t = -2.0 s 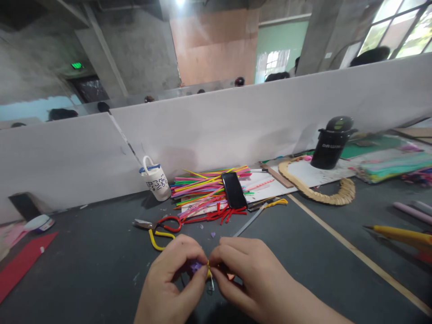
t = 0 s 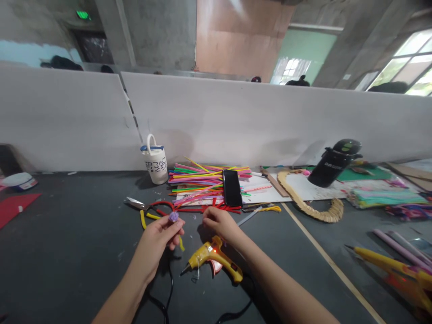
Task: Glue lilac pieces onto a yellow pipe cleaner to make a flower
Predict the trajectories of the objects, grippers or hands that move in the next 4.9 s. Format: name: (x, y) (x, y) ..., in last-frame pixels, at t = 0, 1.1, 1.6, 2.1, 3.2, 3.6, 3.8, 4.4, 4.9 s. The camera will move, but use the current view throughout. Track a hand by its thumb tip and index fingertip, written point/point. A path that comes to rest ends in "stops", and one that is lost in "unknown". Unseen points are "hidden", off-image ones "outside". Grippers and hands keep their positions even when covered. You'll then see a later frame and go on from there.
lilac flower on yellow pipe cleaner: (174, 217) (168, 217) (179, 222) (191, 217) (206, 242) (211, 241) (211, 241) (209, 243) (215, 244)
left hand: (185, 221)/(186, 225) (186, 220)/(182, 227) (193, 226)/(189, 234) (202, 224)/(199, 229) (209, 242)/(214, 252) (208, 240)/(214, 249) (209, 240)/(215, 249) (220, 245)/(215, 263) (218, 250)/(215, 273)
right hand: (197, 221)/(196, 214) (206, 218)/(204, 216) (208, 229)/(206, 223) (216, 228)/(215, 221) (223, 238)/(224, 242) (224, 241)/(225, 247) (221, 241)/(222, 247) (231, 235)/(226, 235) (224, 239)/(223, 244)

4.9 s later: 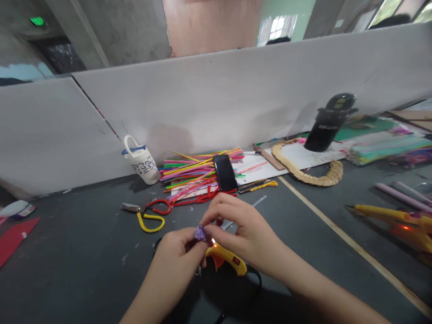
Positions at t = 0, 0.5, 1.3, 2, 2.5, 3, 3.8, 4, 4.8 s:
lilac flower on yellow pipe cleaner: (200, 234) (204, 237) (165, 230) (158, 233) (132, 236) (109, 237) (101, 225) (100, 241) (118, 230)
yellow hot glue gun: (219, 250) (219, 250) (219, 250) (219, 250) (209, 244) (215, 238) (208, 241) stops
scissors with red and yellow handles: (142, 210) (142, 210) (142, 210) (142, 210) (142, 210) (142, 210) (159, 204) (165, 202) (176, 221)
small lilac petal piece: hidden hidden (191, 228) (186, 231) (165, 229) (144, 227) (136, 219) (130, 221) (159, 224)
left hand: (206, 239)/(204, 262) (210, 239)/(207, 263) (191, 226)/(189, 232) (186, 232)/(181, 237) (160, 229)/(158, 235) (142, 227)/(140, 232) (132, 220)/(132, 228) (124, 223)/(127, 236) (163, 221)/(154, 233)
right hand: (207, 227)/(204, 233) (209, 226)/(210, 235) (198, 233)/(191, 230) (203, 230)/(200, 227) (222, 252)/(223, 251) (226, 244)/(225, 248) unknown

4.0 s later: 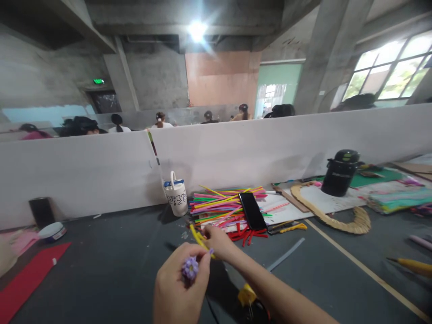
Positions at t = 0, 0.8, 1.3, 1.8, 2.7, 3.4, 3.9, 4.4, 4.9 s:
lilac flower on yellow pipe cleaner: (190, 268) (215, 258) (211, 257) (211, 259) (212, 252) (212, 251) (220, 258) (238, 269) (245, 267)
scissors with red and yellow handles: (200, 238) (226, 257) (256, 279) (259, 275) (256, 276) (230, 256) (247, 247) stops
small lilac petal piece: (211, 252) (243, 256) (239, 256) (238, 257) (238, 252) hidden hidden (256, 256) hidden
left hand: (207, 254)/(212, 266) (249, 253)/(238, 265) (238, 255)/(232, 259) (238, 258)/(233, 263) (239, 251)/(233, 257) (236, 256)/(234, 265) (243, 259)/(241, 264) (252, 264)/(254, 282) (242, 271)/(254, 276)

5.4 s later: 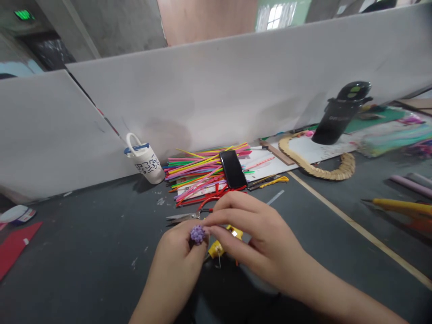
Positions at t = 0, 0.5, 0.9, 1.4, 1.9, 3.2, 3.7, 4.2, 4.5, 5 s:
lilac flower on yellow pipe cleaner: (198, 235) (199, 237) (195, 236) (199, 221) (209, 230) (204, 270) (188, 254) (178, 269) (182, 276) (184, 297)
yellow hot glue gun: (228, 238) (228, 238) (228, 238) (228, 238) (228, 238) (228, 238) (230, 244) (266, 228) (285, 261) (310, 307)
left hand: (203, 236)/(214, 242) (213, 236)/(212, 253) (209, 232)/(217, 228) (206, 224)/(209, 249) (208, 240)/(216, 255) (214, 267)/(236, 260) (187, 259)/(201, 249) (172, 268)/(183, 248) (177, 280)/(190, 259) (178, 295)/(195, 281)
right hand: (212, 229)/(202, 233) (215, 220)/(218, 236) (218, 227)/(214, 233) (245, 200)/(238, 213) (234, 227)/(230, 234) (226, 243)/(229, 253) (241, 255)/(246, 254) (258, 258)/(250, 252) (270, 295)/(246, 261) outside/(252, 292)

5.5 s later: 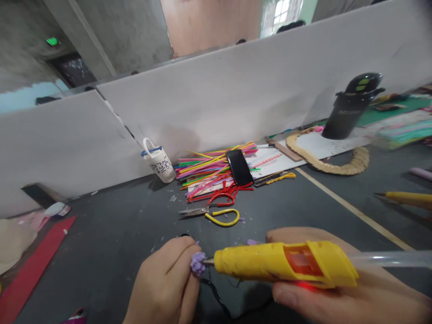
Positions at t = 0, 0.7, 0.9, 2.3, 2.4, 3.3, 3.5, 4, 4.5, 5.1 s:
lilac flower on yellow pipe cleaner: (198, 263) (198, 262) (198, 262) (186, 247) (184, 245) (204, 266) (215, 272) (219, 270) (216, 261) (217, 260)
yellow hot glue gun: (294, 264) (294, 263) (293, 264) (284, 222) (265, 229) (268, 239) stops
small lilac petal piece: hidden hidden hidden (200, 237) (197, 228) (228, 246) (237, 252) (230, 260) (224, 253) (221, 254)
left hand: (192, 262)/(205, 257) (191, 263)/(204, 255) (191, 262)/(203, 254) (189, 245)/(203, 245) (188, 244)/(203, 238) (212, 272)/(239, 283) (224, 275)/(244, 272) (209, 271)/(225, 260) (208, 263)/(213, 248) (212, 263)/(219, 248)
right hand: (266, 284)/(251, 260) (269, 286)/(244, 248) (268, 289)/(245, 252) (274, 236)/(274, 242) (264, 244)/(265, 247) (240, 264)/(235, 271) (241, 247)/(247, 258) (231, 259)/(236, 272) (229, 249)/(235, 264) (227, 250)/(227, 266)

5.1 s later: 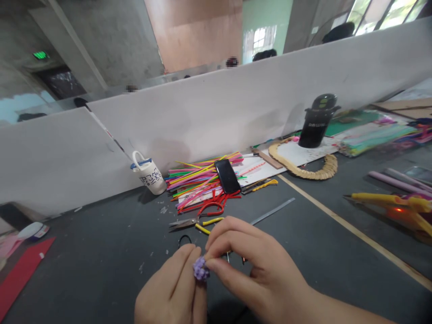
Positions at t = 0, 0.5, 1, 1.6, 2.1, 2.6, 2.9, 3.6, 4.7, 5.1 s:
lilac flower on yellow pipe cleaner: (201, 269) (202, 267) (203, 271) (203, 267) (205, 266) (205, 265) (203, 266) (204, 269) (206, 253) (217, 228)
left hand: (198, 273)/(204, 257) (199, 269)/(214, 266) (200, 272)/(216, 270) (197, 271)/(211, 269) (200, 271)/(207, 260) (203, 269)/(209, 261) (197, 270)/(210, 267) (194, 273)/(207, 264) (198, 259)/(217, 264) (218, 225)/(215, 232)
right hand: (209, 257)/(207, 273) (213, 259)/(207, 269) (211, 268)/(208, 278) (219, 259)/(212, 268) (215, 261)/(217, 271) (215, 263)/(215, 273) (216, 263)/(210, 268) (212, 260)/(211, 266) (209, 262)/(202, 249) (224, 227)/(214, 221)

